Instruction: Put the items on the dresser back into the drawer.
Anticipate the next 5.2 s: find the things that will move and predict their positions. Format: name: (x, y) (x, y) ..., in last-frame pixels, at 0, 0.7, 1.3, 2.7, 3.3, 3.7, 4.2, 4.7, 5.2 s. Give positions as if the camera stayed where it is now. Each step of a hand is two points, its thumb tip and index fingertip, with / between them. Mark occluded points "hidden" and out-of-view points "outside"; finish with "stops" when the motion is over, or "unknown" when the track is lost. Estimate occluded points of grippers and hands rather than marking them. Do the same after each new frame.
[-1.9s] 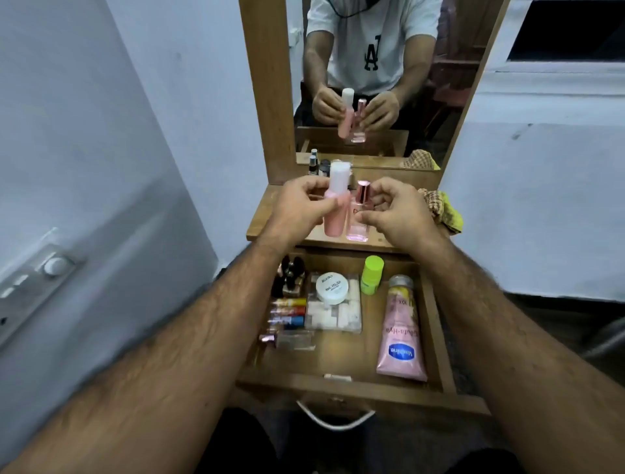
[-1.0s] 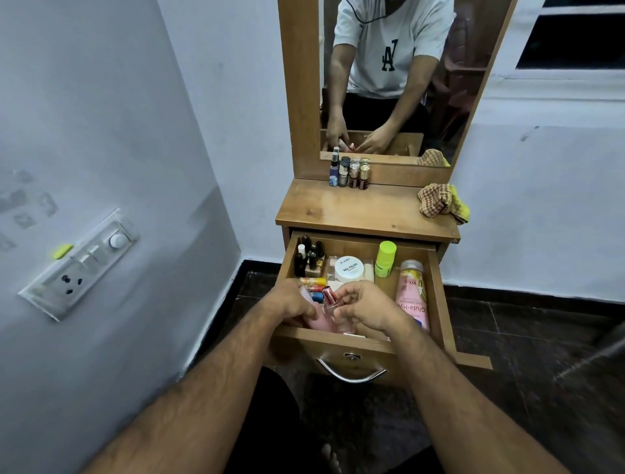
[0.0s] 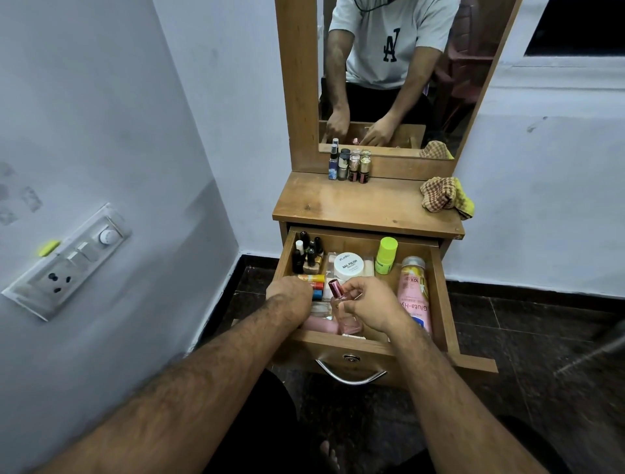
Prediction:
clear pink perfume bottle with metallic cap: (345, 309) (347, 303) (335, 320) (350, 311) (349, 317) (348, 315) (348, 314) (348, 314) (349, 299)
left hand: (299, 308)/(297, 292) (343, 268)/(342, 271) (313, 277)/(312, 277) (306, 303)/(306, 295) (314, 315)/(319, 296) (315, 316)/(319, 297) (336, 287)/(345, 268) (332, 293)/(351, 281) (319, 318)/(314, 308)
right hand: (342, 308)/(338, 295) (344, 306)/(343, 288) (336, 324)/(332, 307) (352, 309)/(355, 297) (359, 319)/(359, 310) (356, 314)/(357, 305) (354, 314)/(356, 306) (352, 313)/(353, 305) (355, 303)/(356, 292)

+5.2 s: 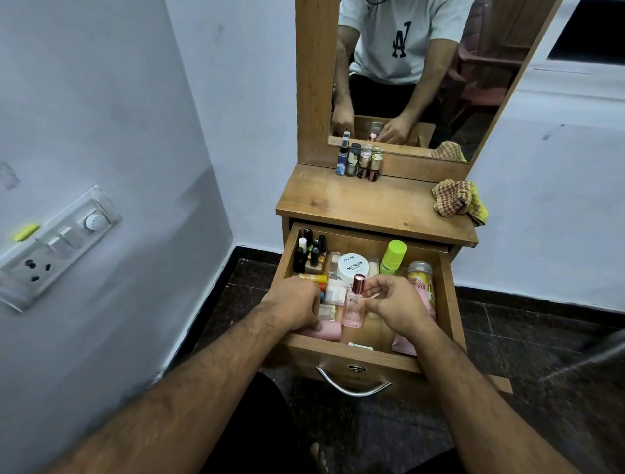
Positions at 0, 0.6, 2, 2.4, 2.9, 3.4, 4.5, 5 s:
clear pink perfume bottle with metallic cap: (354, 304) (348, 304) (366, 341) (361, 345) (362, 344) (377, 343) stops
small bottle with dark gray cap: (353, 160) (353, 160) (353, 160) (353, 160) (353, 160) (353, 160) (357, 162) (361, 171)
left hand: (321, 322)/(316, 311) (319, 328)/(316, 307) (316, 326)/(319, 300) (317, 325)/(318, 298) (319, 323)/(320, 297) (336, 276)/(336, 270) (358, 169)/(350, 151) (363, 181)/(360, 166)
right hand: (360, 308)/(361, 296) (354, 313)/(351, 293) (375, 334)/(359, 335) (373, 335)/(355, 342) (370, 331)/(365, 339) (362, 276)/(360, 282) (363, 169)/(370, 158) (369, 177)/(373, 165)

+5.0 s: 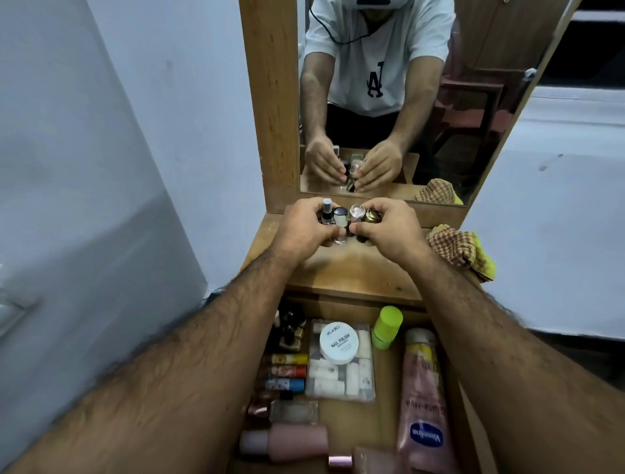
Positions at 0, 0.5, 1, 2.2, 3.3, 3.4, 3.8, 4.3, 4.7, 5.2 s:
small blue spray bottle: (326, 214) (322, 361) (338, 408) (343, 432) (311, 443) (318, 450) outside outside outside outside
small bottle with dark gray cap: (340, 224) (336, 358) (346, 402) (345, 408) (330, 415) (331, 416) hidden hidden hidden hidden
small bottle with silver cap: (356, 217) (379, 352) (372, 422) (368, 453) outside stops
small dark bottle with gold cap: (371, 219) (397, 349) (384, 407) (378, 445) (395, 445) (395, 444) (386, 452) (382, 458) (372, 467) (363, 472)
left hand: (343, 236)/(339, 218) (343, 366)/(341, 340) (338, 417)/(342, 391) (340, 415)/(342, 387) (334, 405)/(324, 370) (337, 412)/(329, 380) (334, 449)/(338, 420) (326, 458)/(343, 427) (331, 443)/(342, 426) (336, 438)/(341, 414)
right hand: (351, 230)/(354, 217) (371, 348)/(375, 335) (365, 416)/(365, 388) (363, 430)/(359, 410) (380, 412)/(390, 404) (390, 420)/(394, 409) (375, 431)/(379, 409) (374, 440)/(367, 417) (363, 451)/(360, 424) (353, 452)/(355, 425)

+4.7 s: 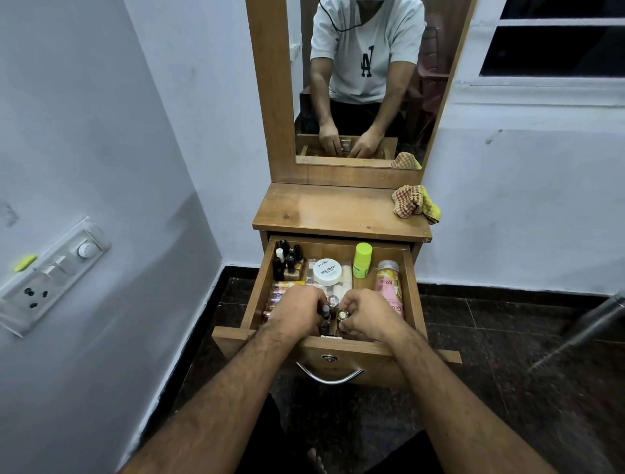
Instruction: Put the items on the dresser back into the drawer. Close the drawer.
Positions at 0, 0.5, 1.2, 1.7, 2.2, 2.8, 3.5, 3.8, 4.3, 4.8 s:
small blue spray bottle: (325, 315) (323, 314) (322, 315) (315, 331) (315, 331) (315, 331) (315, 331) (315, 331) (315, 331) hidden
small dark bottle with gold cap: (343, 319) (336, 319) (337, 318) (336, 325) (335, 335) (335, 335) (335, 335) (335, 335) (335, 335) hidden
wooden drawer with metal handle: (332, 333) (332, 333) (332, 333) (332, 333) (332, 333) (331, 331) (333, 310) (334, 297) (337, 276) (336, 262)
left hand: (320, 320)/(327, 311) (324, 319)/(327, 307) (326, 322)/(325, 306) (319, 307)/(315, 301) (321, 326)/(319, 308) (279, 349)/(286, 353) (292, 323)/(277, 320) (291, 300)/(286, 298) (297, 274)/(284, 269) (311, 272)/(298, 243)
right hand: (342, 329)/(339, 312) (335, 329)/(336, 312) (336, 331)/(340, 311) (338, 319)/(357, 306) (377, 323)/(382, 324) (393, 363)/(391, 366) (387, 322)/(389, 338) (384, 305)/(391, 313) (377, 300)/(387, 281) (368, 292)/(383, 248)

